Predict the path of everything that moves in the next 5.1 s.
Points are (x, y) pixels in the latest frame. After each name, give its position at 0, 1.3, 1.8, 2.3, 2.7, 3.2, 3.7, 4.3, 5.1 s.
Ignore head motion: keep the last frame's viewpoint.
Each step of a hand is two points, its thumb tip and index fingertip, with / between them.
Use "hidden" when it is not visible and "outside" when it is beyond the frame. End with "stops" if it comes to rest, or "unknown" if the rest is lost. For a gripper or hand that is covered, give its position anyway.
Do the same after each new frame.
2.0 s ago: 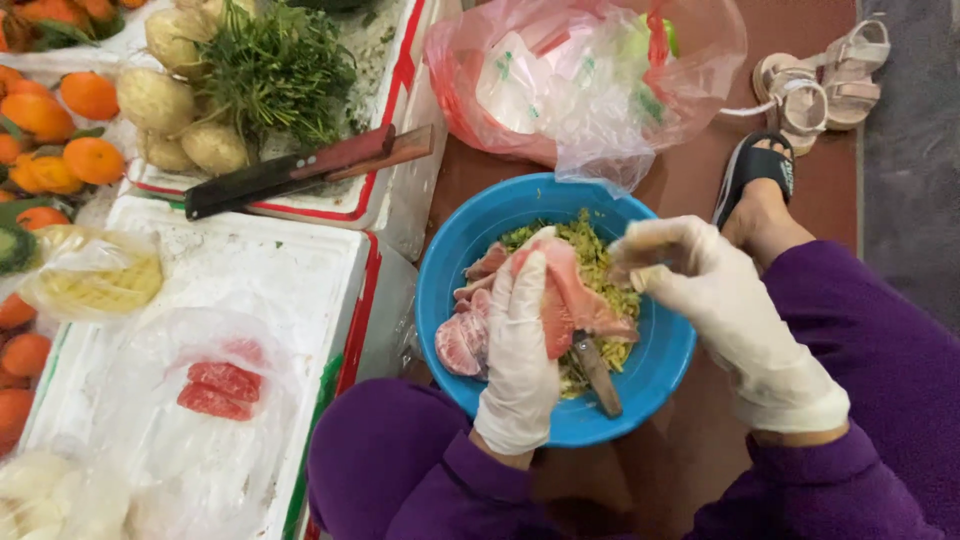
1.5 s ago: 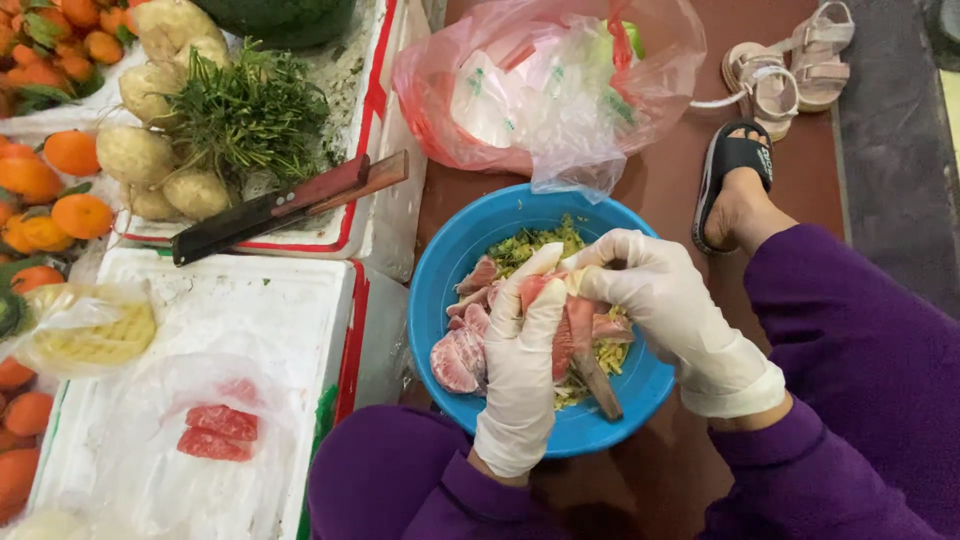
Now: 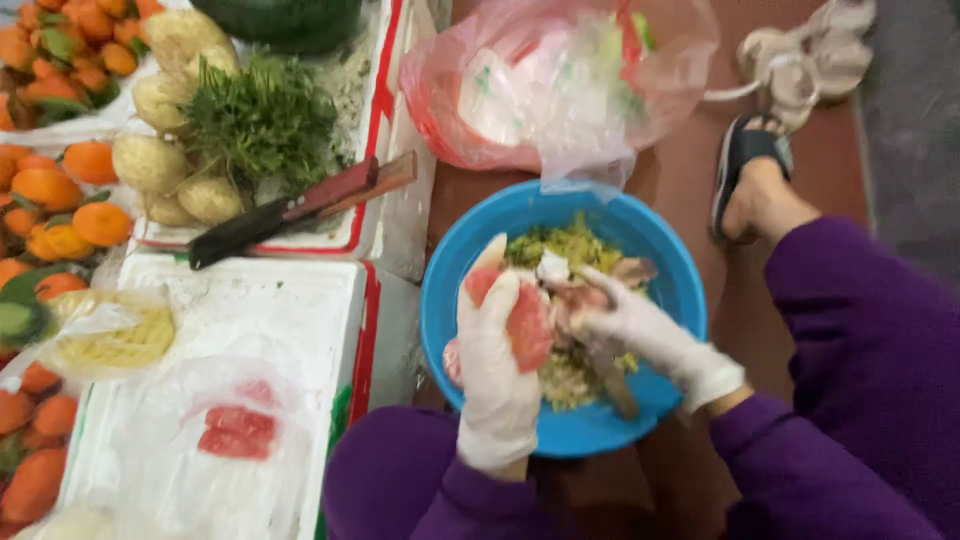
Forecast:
pink pomelo segment: (518, 315) (564, 302) (563, 311) (555, 308) (558, 325) (504, 307) (522, 311) (537, 313) (526, 294)
left hand: (505, 273)/(490, 256) (547, 283)/(535, 255) (547, 300)/(548, 261) (587, 315)/(553, 254) (545, 305)/(548, 266) (475, 286)/(469, 258) (508, 284)/(516, 257) (538, 291)/(539, 262) (519, 288)/(513, 244)
right hand: (573, 323)/(591, 271) (595, 277)/(567, 233) (610, 283)/(581, 259) (603, 308)/(582, 299) (592, 292)/(576, 280) (543, 343)/(534, 334) (595, 291)/(573, 279) (588, 286)/(566, 272) (554, 326)/(537, 294)

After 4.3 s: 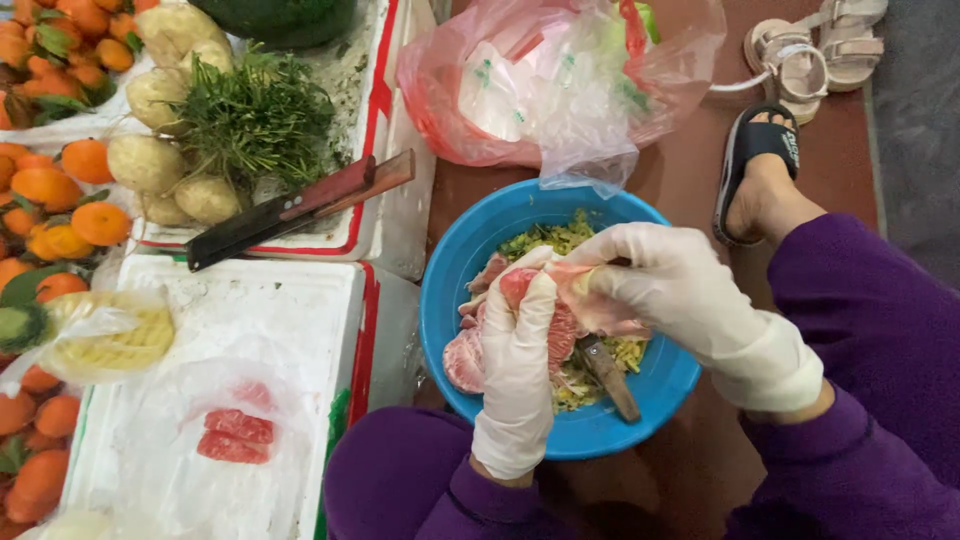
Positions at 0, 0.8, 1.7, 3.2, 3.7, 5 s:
pink pomelo segment: (546, 312) (535, 292) (553, 324) (553, 322) (554, 313) (549, 299)
left hand: (547, 290)/(549, 259) (528, 287)/(521, 241) (533, 290)/(527, 260) (535, 289)/(534, 259) (531, 281)/(528, 251) (540, 292)/(525, 257)
right hand: (599, 285)/(576, 270) (564, 326)/(546, 292) (579, 315)/(568, 298) (583, 318)/(571, 303) (590, 309)/(585, 288) (573, 301)/(565, 292)

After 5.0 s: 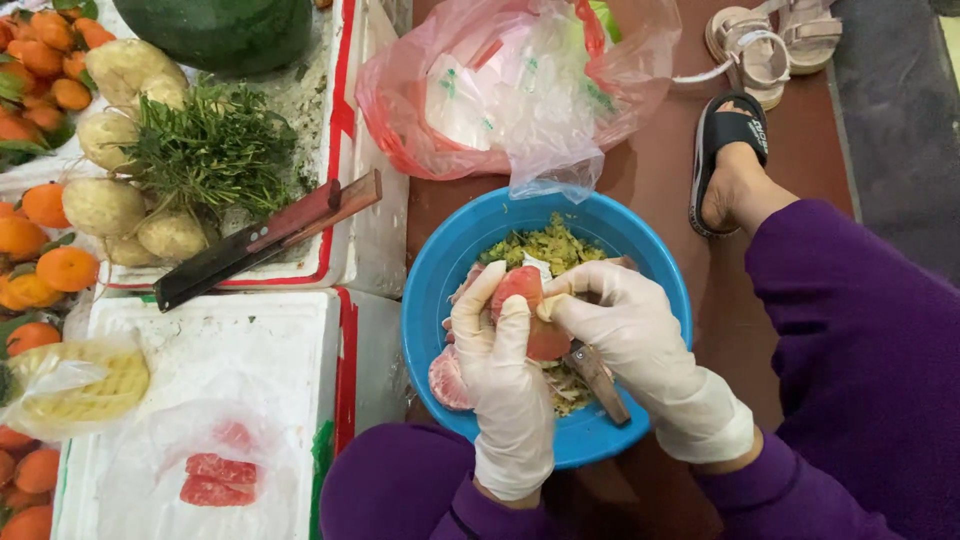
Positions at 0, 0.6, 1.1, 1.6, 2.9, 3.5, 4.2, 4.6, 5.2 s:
left hand: (520, 308)/(503, 272) (540, 320)/(516, 283) (522, 317)/(505, 281) (545, 324)/(519, 291) (527, 320)/(509, 289) (506, 314)/(494, 285) (533, 330)/(514, 296) (519, 325)/(502, 294) (523, 322)/(505, 293)
right hand: (557, 312)/(548, 302) (563, 301)/(566, 299) (559, 310)/(553, 306) (566, 319)/(560, 316) (561, 312)/(557, 309) (556, 311)/(547, 303) (568, 316)/(566, 314) (571, 313)/(568, 307) (563, 314)/(552, 312)

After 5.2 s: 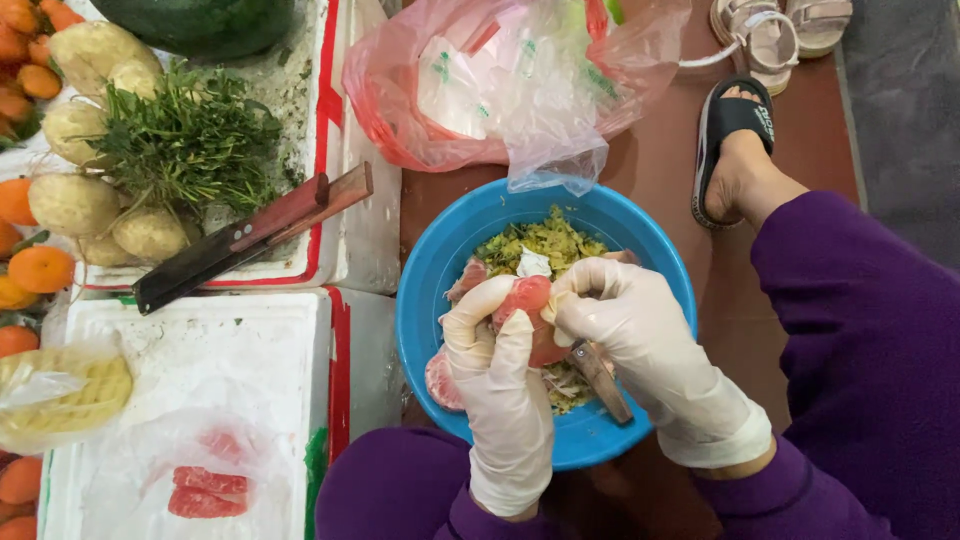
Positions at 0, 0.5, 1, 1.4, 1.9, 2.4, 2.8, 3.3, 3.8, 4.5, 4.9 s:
pink pomelo segment: (533, 316) (520, 317) (524, 319) (535, 328) (531, 324) (526, 315) (525, 321) (525, 328) (534, 315) (506, 338) (527, 339)
left hand: (524, 322)/(504, 291) (488, 313)/(471, 279) (510, 314)/(495, 282) (507, 317)/(503, 282) (506, 312)/(503, 275) (508, 305)/(493, 275) (495, 310)/(487, 275) (486, 308)/(498, 276) (509, 306)/(509, 278) (452, 291)/(481, 262) (479, 292)/(500, 274)
right hand: (565, 310)/(553, 309) (595, 289)/(597, 282) (556, 337)/(555, 317) (573, 333)/(560, 333) (563, 343)/(549, 312) (552, 338)/(542, 328) (584, 307)/(574, 288) (578, 309)/(566, 324) (564, 339)/(558, 327) (583, 326)/(570, 298) (526, 343)/(521, 317)

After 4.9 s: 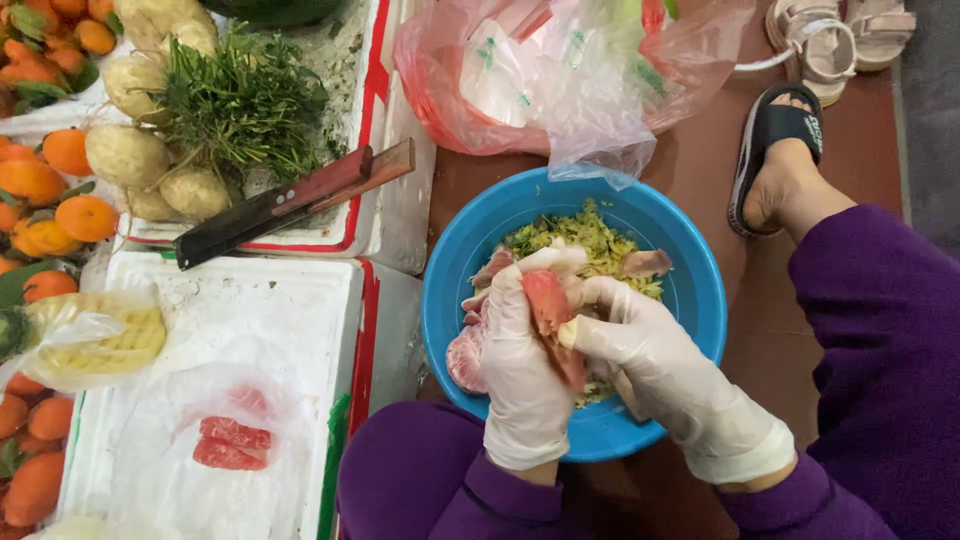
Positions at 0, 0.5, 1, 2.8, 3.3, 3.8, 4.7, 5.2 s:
pink pomelo segment: (554, 322) (556, 300) (543, 307) hidden (456, 310) (487, 302) (537, 320) (587, 326)
dark-bladed knife with brown wooden handle: (627, 393) (627, 393) (610, 348) hidden hidden hidden outside hidden
left hand: (509, 272)/(531, 256) (501, 270)/(518, 240) (473, 270)/(516, 236) unknown
right hand: (553, 325)/(548, 300) (612, 312)/(621, 238) (613, 350)/(623, 305) unknown

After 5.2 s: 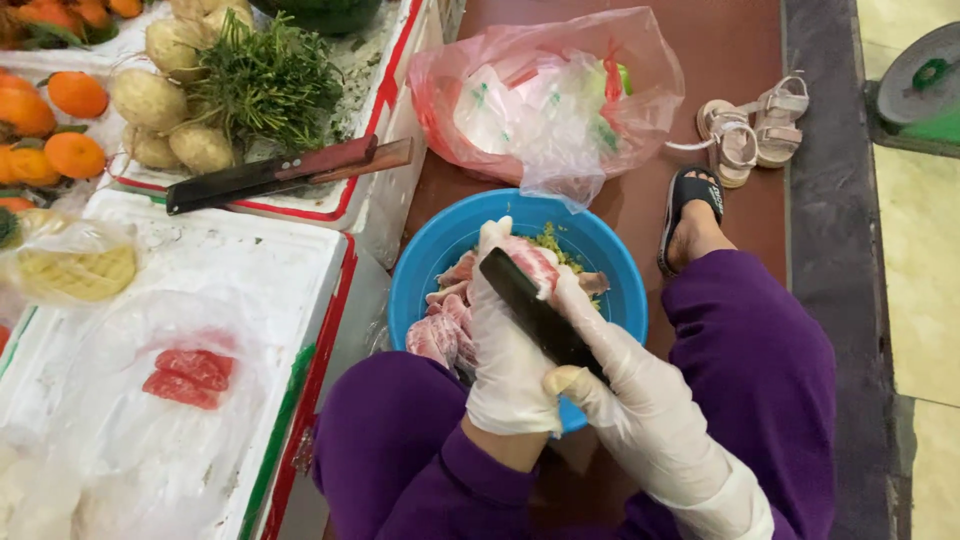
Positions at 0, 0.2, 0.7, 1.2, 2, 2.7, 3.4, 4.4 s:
pink pomelo segment: (531, 268) (530, 268) (524, 279) (516, 276) (521, 290) (499, 270) (508, 277) (544, 310)
dark-bladed knife with brown wooden handle: (558, 333) (548, 330) (563, 346) (555, 344) (717, 297) (563, 369) (563, 367) (764, 242)
left hand: (482, 234)/(503, 231) (492, 235)/(513, 244) (480, 243)/(505, 265) (479, 250)/(487, 237) (488, 231)/(509, 205) (445, 236)/(475, 218) (464, 242)/(491, 207) (541, 255)/(560, 225)
right hand: (552, 388)/(562, 293) (549, 383)/(557, 295) (551, 402)/(570, 297) (556, 400)/(560, 312) (707, 298)/(676, 247) (564, 422)/(597, 305) (550, 422)/(586, 297) (740, 274)/(689, 198)

